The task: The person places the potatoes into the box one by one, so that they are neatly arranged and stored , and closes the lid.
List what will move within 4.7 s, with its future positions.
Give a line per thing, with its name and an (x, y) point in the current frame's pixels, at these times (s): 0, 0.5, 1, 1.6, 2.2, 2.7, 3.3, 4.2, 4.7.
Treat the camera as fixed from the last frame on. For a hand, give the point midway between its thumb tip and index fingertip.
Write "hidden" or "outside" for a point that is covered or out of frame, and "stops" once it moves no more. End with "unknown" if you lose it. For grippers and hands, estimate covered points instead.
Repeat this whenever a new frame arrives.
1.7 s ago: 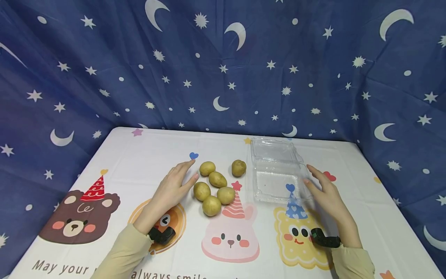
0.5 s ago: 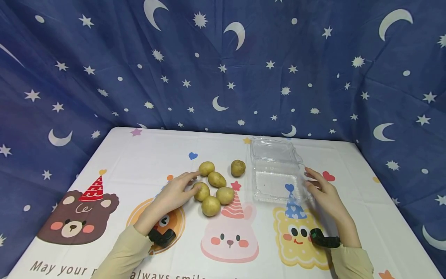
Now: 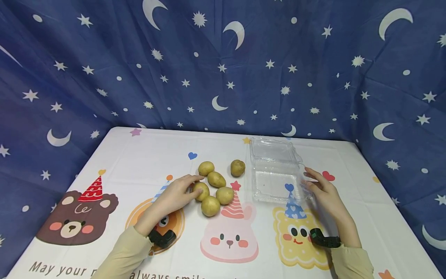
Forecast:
small yellow potato: (201, 191) (201, 191) (201, 191) (201, 192) (200, 192) (201, 190) (204, 183) (214, 180) (223, 179)
left hand: (203, 184) (203, 186) (203, 191) (202, 192) (202, 193) (202, 190) (206, 183) (215, 180) (224, 179)

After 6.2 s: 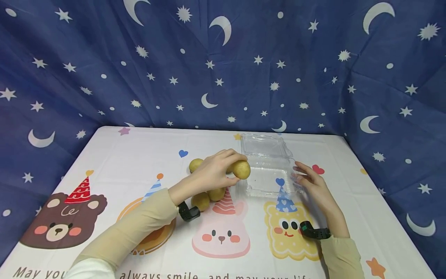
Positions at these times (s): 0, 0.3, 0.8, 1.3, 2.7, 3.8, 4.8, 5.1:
small yellow potato: (241, 169) (247, 169) (258, 167) (268, 164) (289, 167) (287, 173) (283, 173) (282, 172)
left hand: (242, 169) (249, 170) (259, 168) (269, 166) (290, 170) (287, 173) (281, 173) (278, 173)

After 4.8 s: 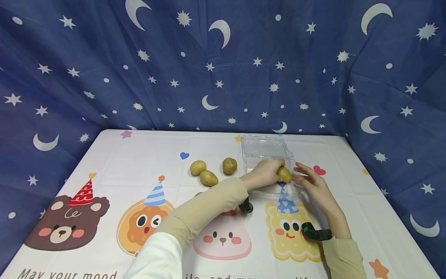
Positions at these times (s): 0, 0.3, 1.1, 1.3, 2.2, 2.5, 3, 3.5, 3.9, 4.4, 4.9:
left hand: (282, 174) (280, 174) (277, 172) (277, 172) (277, 171) (275, 171) (272, 172) (263, 172) (253, 174) (235, 178) (223, 181)

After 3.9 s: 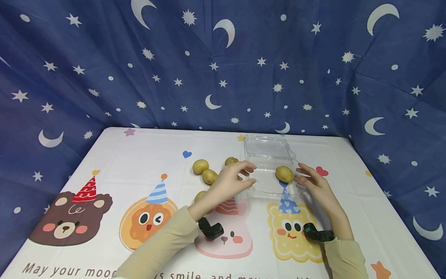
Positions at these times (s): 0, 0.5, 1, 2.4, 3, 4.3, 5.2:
left hand: (255, 174) (237, 177) (226, 180) (208, 191) (208, 196) (207, 200) (207, 200)

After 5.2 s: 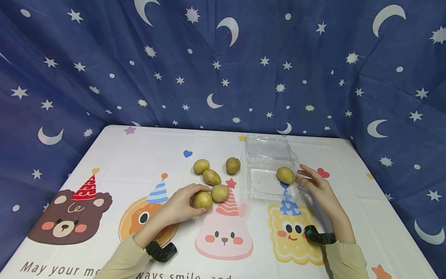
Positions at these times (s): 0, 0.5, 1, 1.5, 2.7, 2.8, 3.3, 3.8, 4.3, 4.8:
small yellow potato: (203, 201) (204, 199) (204, 195) (209, 194) (241, 185) (245, 183) (259, 176) (270, 173) (274, 174) (277, 173)
left hand: (208, 201) (209, 199) (208, 195) (214, 193) (245, 184) (248, 183) (263, 175) (274, 172) (278, 173) (280, 172)

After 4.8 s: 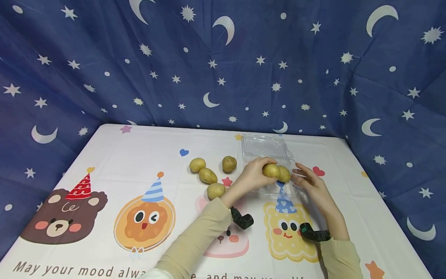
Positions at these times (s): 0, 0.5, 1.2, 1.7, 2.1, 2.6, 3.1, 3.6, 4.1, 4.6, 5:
left hand: (276, 171) (280, 171) (276, 167) (273, 170) (270, 171) (271, 169) (272, 167) (273, 167) (267, 170) (259, 172) (247, 175)

